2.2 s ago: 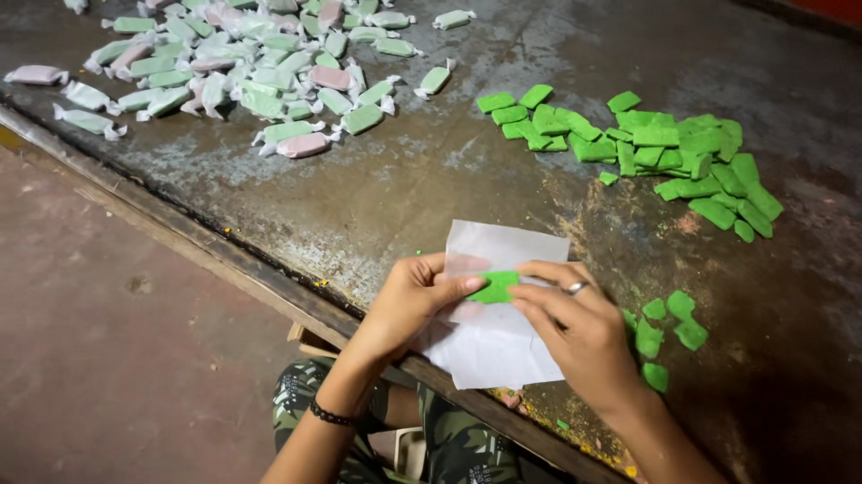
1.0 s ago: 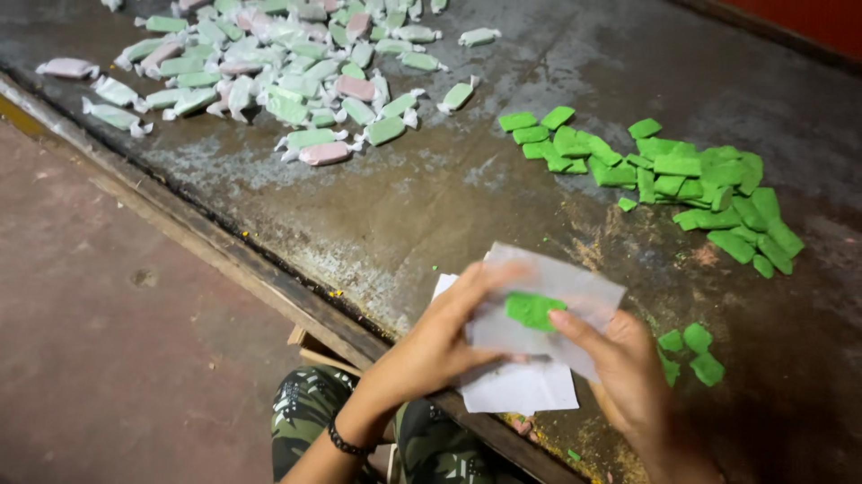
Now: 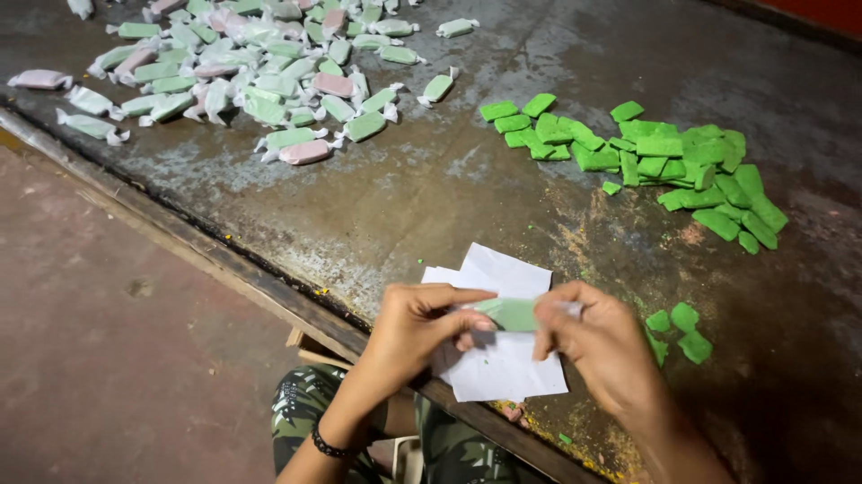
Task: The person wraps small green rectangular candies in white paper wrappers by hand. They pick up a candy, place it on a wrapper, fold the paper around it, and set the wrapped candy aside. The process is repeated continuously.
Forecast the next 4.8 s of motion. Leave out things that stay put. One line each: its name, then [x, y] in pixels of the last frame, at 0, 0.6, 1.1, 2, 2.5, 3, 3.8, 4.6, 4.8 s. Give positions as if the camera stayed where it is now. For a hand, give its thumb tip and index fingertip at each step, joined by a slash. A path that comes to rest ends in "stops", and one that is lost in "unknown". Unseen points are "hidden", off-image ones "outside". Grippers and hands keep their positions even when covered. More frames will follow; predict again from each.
green candy: [512, 315] [553, 342] [421, 282] [143, 155] stops
white paper wrapper: [512, 315] [553, 342] [421, 282] [143, 155] stops
green candy: hidden hidden hidden hidden [585, 168] [582, 256] [504, 310] [530, 286] [512, 300]
stack of white paper wrappers: [496, 336] [496, 336] [569, 343] [491, 369] stops
left hand: [490, 322]/[497, 306] [540, 388]/[525, 366] [453, 284]/[436, 232] [477, 286]/[452, 266] [462, 266]/[448, 244] [454, 270]/[429, 217] [493, 292]/[494, 230] [474, 291]/[470, 260] [490, 312]/[486, 253]
right hand: [540, 315]/[540, 310] [554, 312]/[581, 302] [540, 302]/[541, 313] [625, 206]/[604, 195] [591, 196]/[592, 169] [590, 279]/[590, 255] [521, 321]/[522, 309] [550, 289]/[559, 280] [528, 302]/[546, 272]

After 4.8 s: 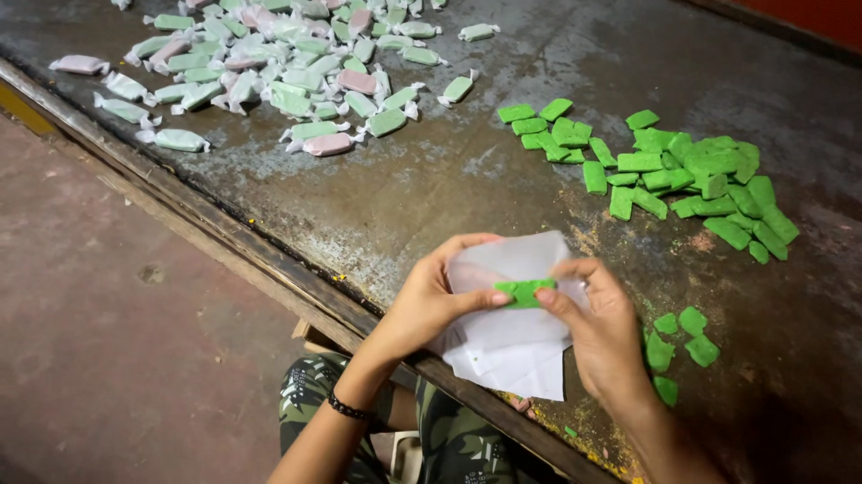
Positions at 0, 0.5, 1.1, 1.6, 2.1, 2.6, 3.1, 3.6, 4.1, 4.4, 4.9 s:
green candy: [525, 293] [521, 296] [523, 301] [523, 304] [538, 298] [512, 306] [522, 318] [531, 300] [532, 299] [546, 314] hidden
white paper wrapper: [515, 285] [522, 291] [527, 295] [526, 299] [530, 301] [516, 307] [520, 311] [530, 301] [532, 300] [546, 315] hidden
left hand: [505, 301]/[503, 245] [504, 296]/[504, 244] [505, 295]/[512, 245] [505, 301]/[512, 246] [506, 307]/[508, 231] [514, 310]/[498, 307] [508, 303]/[508, 297] [511, 305]/[513, 287] [508, 295]/[500, 312] [511, 317]/[516, 317] [487, 293]/[477, 270]
right hand: [541, 296]/[559, 269] [542, 311]/[543, 285] [535, 313]/[529, 285] [540, 311]/[532, 283] [555, 307]/[547, 286] [539, 326]/[525, 300] [524, 311]/[536, 264] [538, 317]/[543, 302] [574, 298]/[579, 308] [576, 292]/[585, 288] [570, 296]/[567, 301]

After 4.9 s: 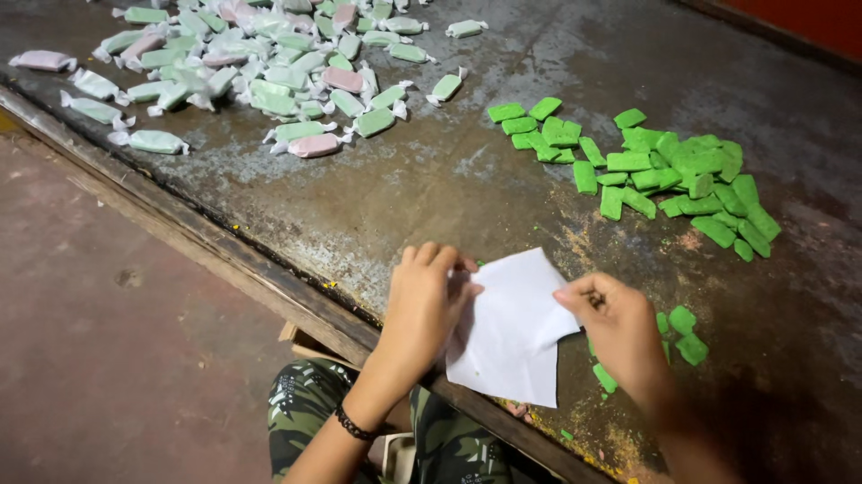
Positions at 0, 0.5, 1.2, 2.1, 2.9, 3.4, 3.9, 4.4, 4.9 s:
green candy: [638, 203] [638, 203] [575, 285] [525, 316] [523, 318] [531, 317] [510, 310] [519, 333] [526, 321]
white paper wrapper: [519, 298] [502, 263] [510, 282] [530, 313] [529, 310] [536, 314] [512, 308] [517, 328] [524, 322]
left hand: [480, 294]/[469, 272] [456, 260]/[452, 253] [460, 254]/[483, 236] [498, 321]/[506, 267] [498, 313]/[504, 272] [474, 278]/[483, 246] [495, 315]/[477, 314] [505, 327]/[495, 264] [508, 336]/[515, 308]
right hand: [563, 296]/[560, 300] [611, 237]/[630, 202] [578, 304]/[578, 266] [532, 337]/[534, 305] [537, 332]/[533, 304] [549, 328]/[547, 305] [558, 338]/[558, 294] [529, 338]/[552, 280] [553, 323]/[552, 319]

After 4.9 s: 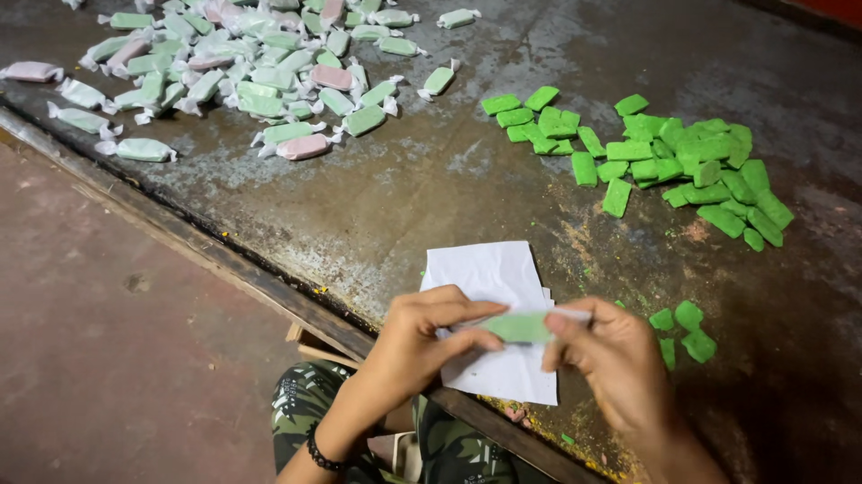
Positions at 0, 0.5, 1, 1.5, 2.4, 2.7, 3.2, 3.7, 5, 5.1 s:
green candy: [517, 327] [547, 356] hidden hidden hidden hidden hidden hidden hidden hidden
white paper wrapper: [517, 327] [547, 356] hidden hidden hidden hidden hidden hidden hidden hidden
green candy: [616, 198] [616, 198] [616, 198] [613, 239] [490, 297] [567, 248] [515, 283] [586, 234] [531, 268] [531, 267]
white paper wrapper: hidden hidden [488, 296] [481, 290] [488, 304] [565, 242] [518, 276] [591, 230] [536, 267] [533, 266]
stack of white paper wrappers: [490, 320] [490, 320] [490, 320] [490, 320] [490, 320] [490, 320] [490, 320] [505, 310] [498, 274] [498, 274]
left hand: [499, 344]/[505, 314] [529, 389]/[520, 370] [466, 284]/[438, 239] [452, 258]/[441, 266] [461, 269]/[430, 288] [483, 262]/[444, 223] [498, 271]/[472, 204] [462, 275]/[456, 273] [520, 274]/[518, 216] [520, 271]/[516, 217]
right hand: [550, 325]/[548, 322] [560, 327]/[585, 322] [595, 258]/[608, 223] [626, 254]/[615, 233] [513, 295]/[516, 273] [589, 250]/[592, 232] [529, 270]/[532, 244] [609, 240]/[604, 228] [546, 256]/[546, 255] [544, 259]/[545, 253]

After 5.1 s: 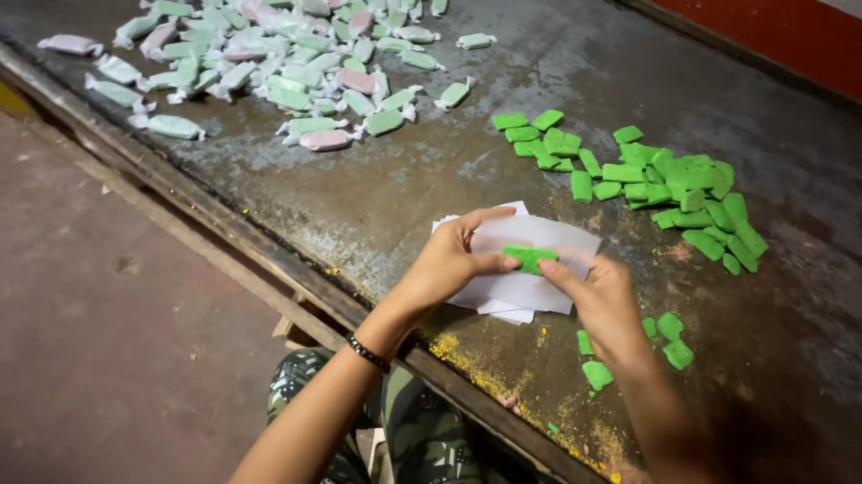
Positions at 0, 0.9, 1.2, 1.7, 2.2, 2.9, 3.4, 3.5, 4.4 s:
green candy: [531, 259] [549, 252] [539, 269] [524, 262] [536, 268] [543, 259] [551, 289] [535, 245] hidden
white paper wrapper: [531, 263] [551, 250] [545, 261] [521, 247] [536, 268] [543, 259] [551, 289] [535, 245] hidden
green candy: [582, 186] [582, 186] [582, 186] [582, 186] [582, 186] [582, 186] [582, 186] [582, 186] [599, 228]
left hand: [519, 266]/[518, 217] [493, 252]/[493, 176] [531, 276]/[525, 272] [518, 256]/[499, 198] [532, 283]/[530, 261] [526, 265]/[526, 253] [546, 303]/[518, 299] [501, 249]/[495, 233] [458, 218]/[457, 220]
right hand: [542, 257]/[543, 253] [558, 258]/[557, 246] [534, 279]/[527, 259] [546, 266]/[570, 252] [538, 278]/[540, 263] [574, 257]/[575, 265] [557, 282]/[570, 274] [578, 243]/[574, 245] [596, 252]/[616, 226]

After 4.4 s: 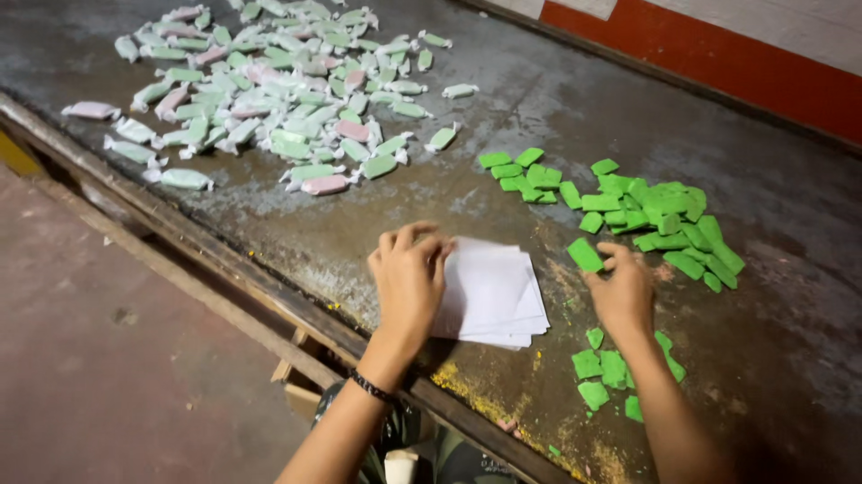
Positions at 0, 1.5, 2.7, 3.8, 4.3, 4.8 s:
green candy: [585, 255] [524, 262] [510, 276] [508, 288] [507, 284] [422, 107]
white paper wrapper: [482, 280] [535, 264] [515, 276] [508, 288] [507, 284] [422, 107]
right hand: [584, 278]/[600, 253] [534, 263]/[533, 259] [526, 282]/[522, 276] [532, 285]/[531, 280] [539, 280]/[549, 280] [560, 245]/[557, 237]

